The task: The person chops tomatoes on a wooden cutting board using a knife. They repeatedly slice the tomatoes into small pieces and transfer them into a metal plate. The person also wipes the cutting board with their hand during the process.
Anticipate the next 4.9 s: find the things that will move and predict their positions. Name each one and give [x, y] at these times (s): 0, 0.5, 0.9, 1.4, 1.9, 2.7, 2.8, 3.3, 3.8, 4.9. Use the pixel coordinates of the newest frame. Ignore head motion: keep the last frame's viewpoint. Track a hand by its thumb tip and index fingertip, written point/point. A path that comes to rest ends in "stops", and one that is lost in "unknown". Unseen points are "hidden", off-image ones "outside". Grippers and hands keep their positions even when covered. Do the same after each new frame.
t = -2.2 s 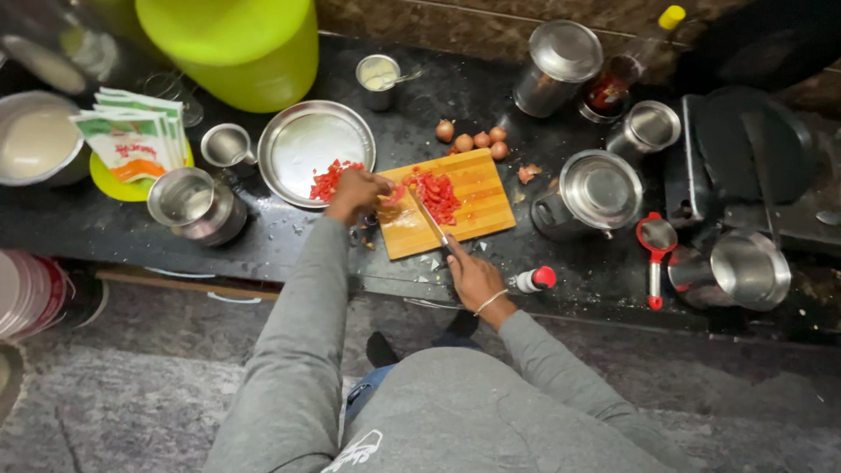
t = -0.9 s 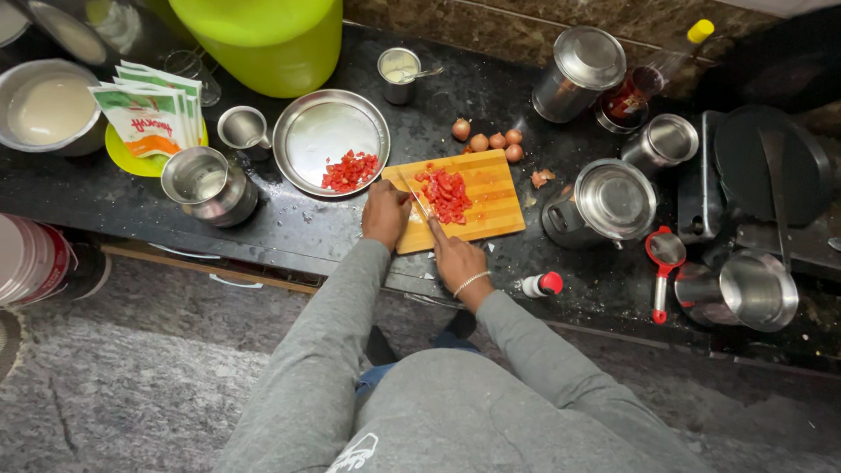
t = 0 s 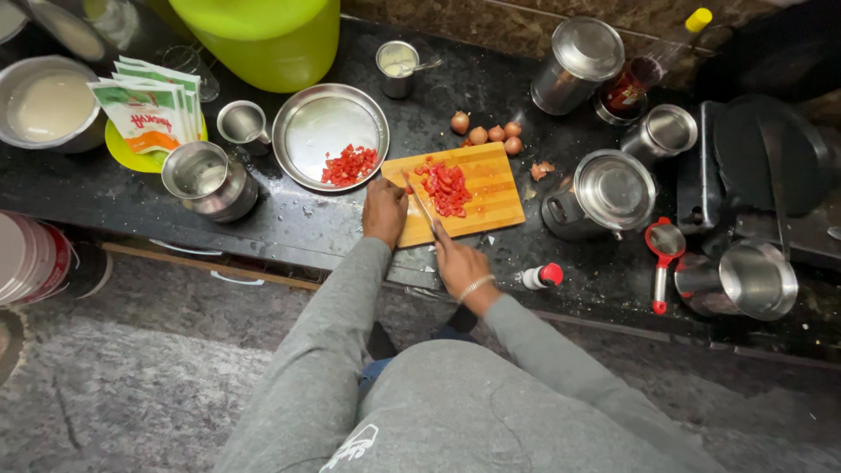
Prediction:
kitchen knife: [428, 215] [424, 207] [434, 234] [414, 202] [434, 221] [420, 217] [413, 212] [456, 237] [497, 240] [481, 192]
left hand: [405, 196]/[404, 193] [403, 198]/[404, 194] [403, 200]/[400, 194] [399, 198]/[398, 193] [397, 198]/[398, 195] [399, 202]/[398, 199] [399, 202]/[398, 198] [416, 200]/[416, 194] [453, 182]/[453, 177] [388, 177]/[391, 170]
right hand: [438, 248]/[436, 222] [433, 236]/[432, 211] [449, 267]/[446, 239] [425, 233]/[421, 207] [445, 257]/[443, 228] [432, 252]/[432, 221] [424, 244]/[424, 216] [467, 279]/[468, 247] [502, 279]/[509, 250] [494, 220]/[489, 196]

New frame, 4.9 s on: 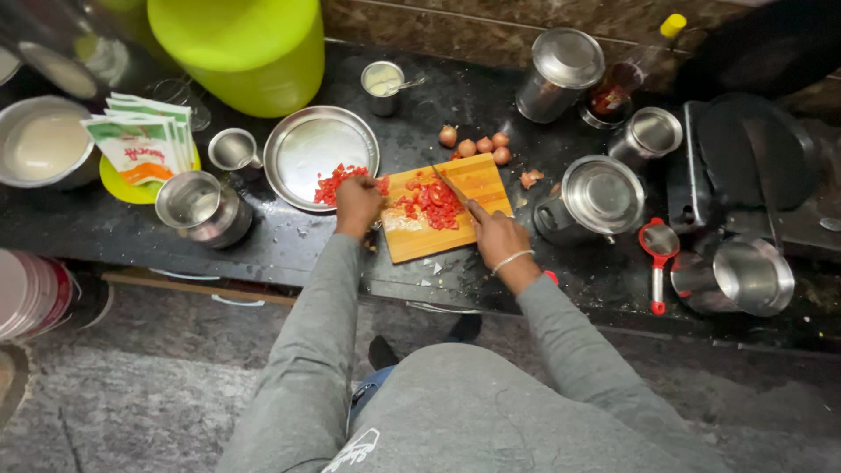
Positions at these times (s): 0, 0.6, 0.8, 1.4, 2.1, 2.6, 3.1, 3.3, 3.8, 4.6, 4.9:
kitchen knife: [461, 197] [423, 229] [435, 222] [408, 214] [408, 209] [436, 235] [401, 211] [416, 230] [413, 219] [435, 226] [408, 219]
tomato slice: [382, 185] [391, 205] stops
left hand: [372, 189]/[375, 182] [385, 205]/[384, 200] [390, 207]/[390, 199] stops
right hand: [476, 223]/[470, 200] [435, 256]/[436, 231] [446, 252]/[448, 227] [422, 247]/[420, 222] [424, 238]/[420, 215] [454, 266]/[449, 239] [419, 242]/[412, 218] [434, 262]/[425, 234] [427, 250]/[425, 225] [448, 257]/[446, 229] [423, 252]/[420, 225]

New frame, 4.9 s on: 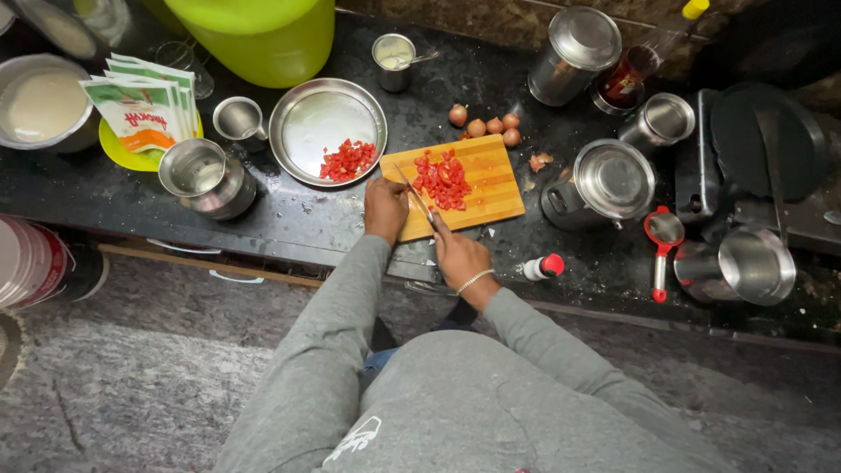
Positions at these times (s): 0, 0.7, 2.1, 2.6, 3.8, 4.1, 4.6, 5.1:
kitchen knife: [422, 204] [484, 227] [448, 216] [429, 201] [444, 215] [418, 204] [431, 207] [431, 219]
left hand: [405, 191]/[405, 186] [439, 181]/[432, 173] [395, 185]/[393, 179] [408, 190]/[407, 186] [400, 193]/[400, 189] [398, 194]/[399, 188] [396, 193]/[392, 174] [402, 189]/[391, 172]
right hand: [436, 238]/[434, 210] [496, 269]/[498, 241] [462, 246]/[459, 222] [440, 231]/[438, 207] [461, 247]/[457, 221] [435, 238]/[431, 214] [445, 238]/[442, 213] [450, 256]/[446, 230]

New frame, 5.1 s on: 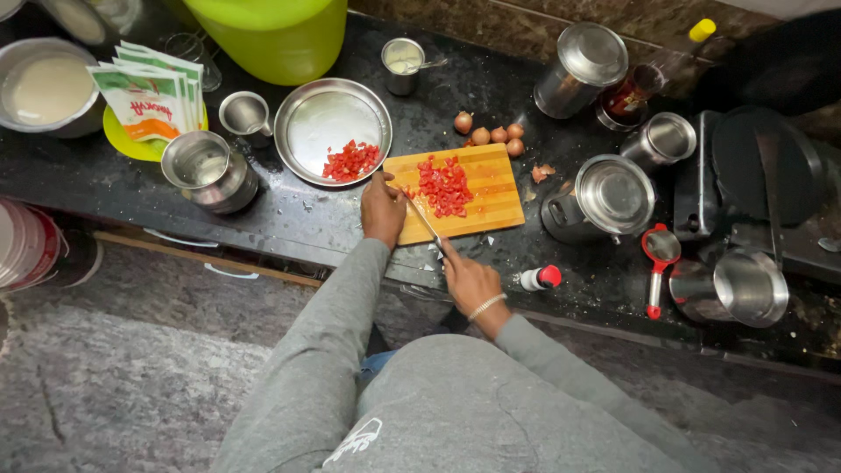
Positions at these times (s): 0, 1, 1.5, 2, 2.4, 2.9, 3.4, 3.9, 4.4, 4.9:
kitchen knife: [428, 227] [491, 237] [494, 238] [431, 231] [447, 216] [448, 214] [433, 200] [449, 210] [434, 206] [431, 204]
tomato slice: hidden hidden hidden [402, 176] [406, 184] [419, 192] stops
left hand: [401, 196]/[391, 179] [451, 184]/[438, 174] [445, 183]/[432, 178] [398, 167]/[399, 176] [403, 182]/[401, 184] [418, 199]/[411, 189] stops
right hand: [445, 264]/[443, 238] [500, 279]/[503, 254] [504, 279]/[508, 253] [448, 268]/[446, 238] [457, 255]/[459, 227] [456, 248]/[458, 221] [444, 234]/[442, 207] [460, 246]/[459, 219] [448, 239]/[445, 214] [443, 236]/[442, 211]

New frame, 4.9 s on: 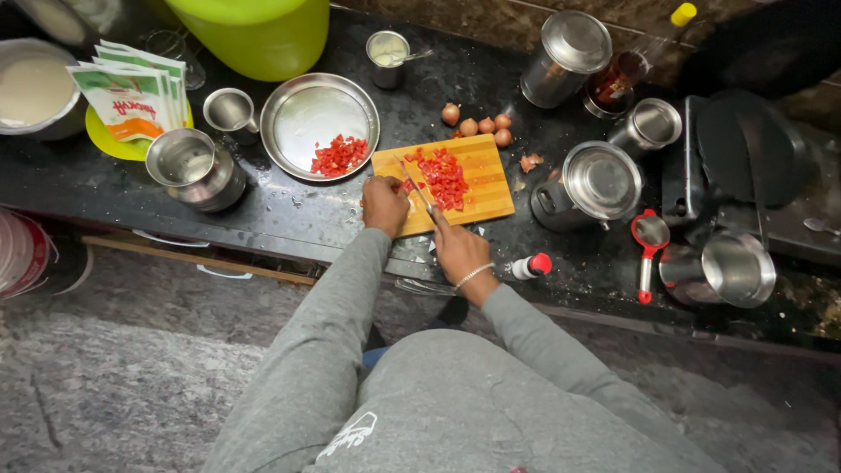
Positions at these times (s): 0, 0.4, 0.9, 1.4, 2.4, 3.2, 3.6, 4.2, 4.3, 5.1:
kitchen knife: [423, 200] [429, 215] [413, 193] [441, 229] [438, 217] [430, 212] [417, 199] [424, 212] [437, 226] [516, 229]
left hand: [406, 191]/[400, 186] [405, 189]/[400, 185] [402, 191]/[397, 187] [403, 190]/[396, 186] [399, 193]/[397, 183] [399, 192]/[396, 187] [404, 188]/[400, 187] [411, 188]/[405, 187] [413, 187]/[406, 186] [458, 166]/[456, 165]
right hand: [436, 232]/[434, 206] [446, 252]/[443, 225] [428, 226]/[426, 203] [457, 260]/[455, 234] [455, 257]/[454, 227] [442, 248]/[441, 220] [429, 235]/[429, 208] [433, 247]/[434, 220] [449, 264]/[449, 236] [523, 268]/[529, 242]

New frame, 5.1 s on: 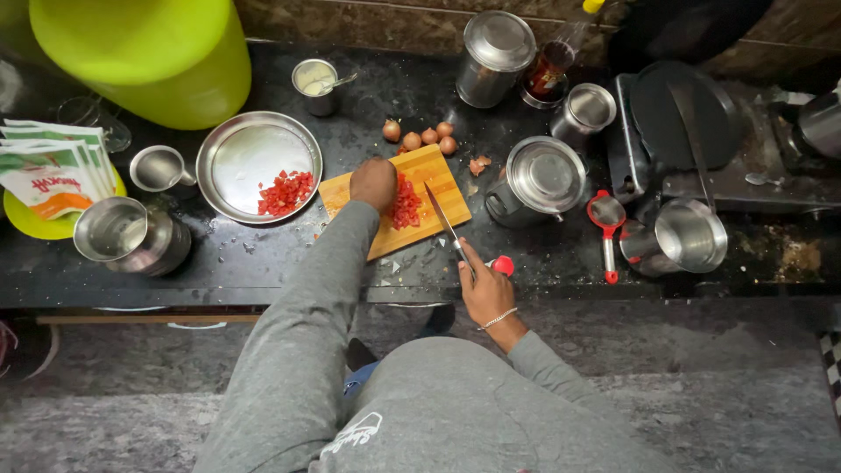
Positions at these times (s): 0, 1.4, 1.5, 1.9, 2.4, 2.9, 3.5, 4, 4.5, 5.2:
kitchen knife: [448, 227] [345, 223] [345, 224] [350, 234] [377, 227] [367, 234] [336, 250] [385, 223] [445, 223] [422, 213]
pile of diced tomato: [405, 202] [405, 202] [405, 202] [405, 202] [405, 202] [405, 202] [405, 202] [393, 190] [389, 198] [388, 195]
left hand: [387, 175]/[387, 174] [333, 213]/[328, 209] [333, 213]/[327, 210] [327, 213]/[324, 212] [324, 220]/[327, 217] [310, 209]/[309, 213] [273, 235]/[264, 229] [344, 194]/[348, 180] [361, 187]/[366, 183] [380, 217]/[356, 175]
right hand: [461, 264]/[463, 238] [365, 253]/[360, 228] [364, 252]/[360, 227] [370, 267]/[363, 239] [396, 263]/[392, 236] [387, 267]/[383, 238] [362, 275]/[351, 249] [396, 253]/[398, 226] [448, 250]/[457, 229] [425, 247]/[435, 225]

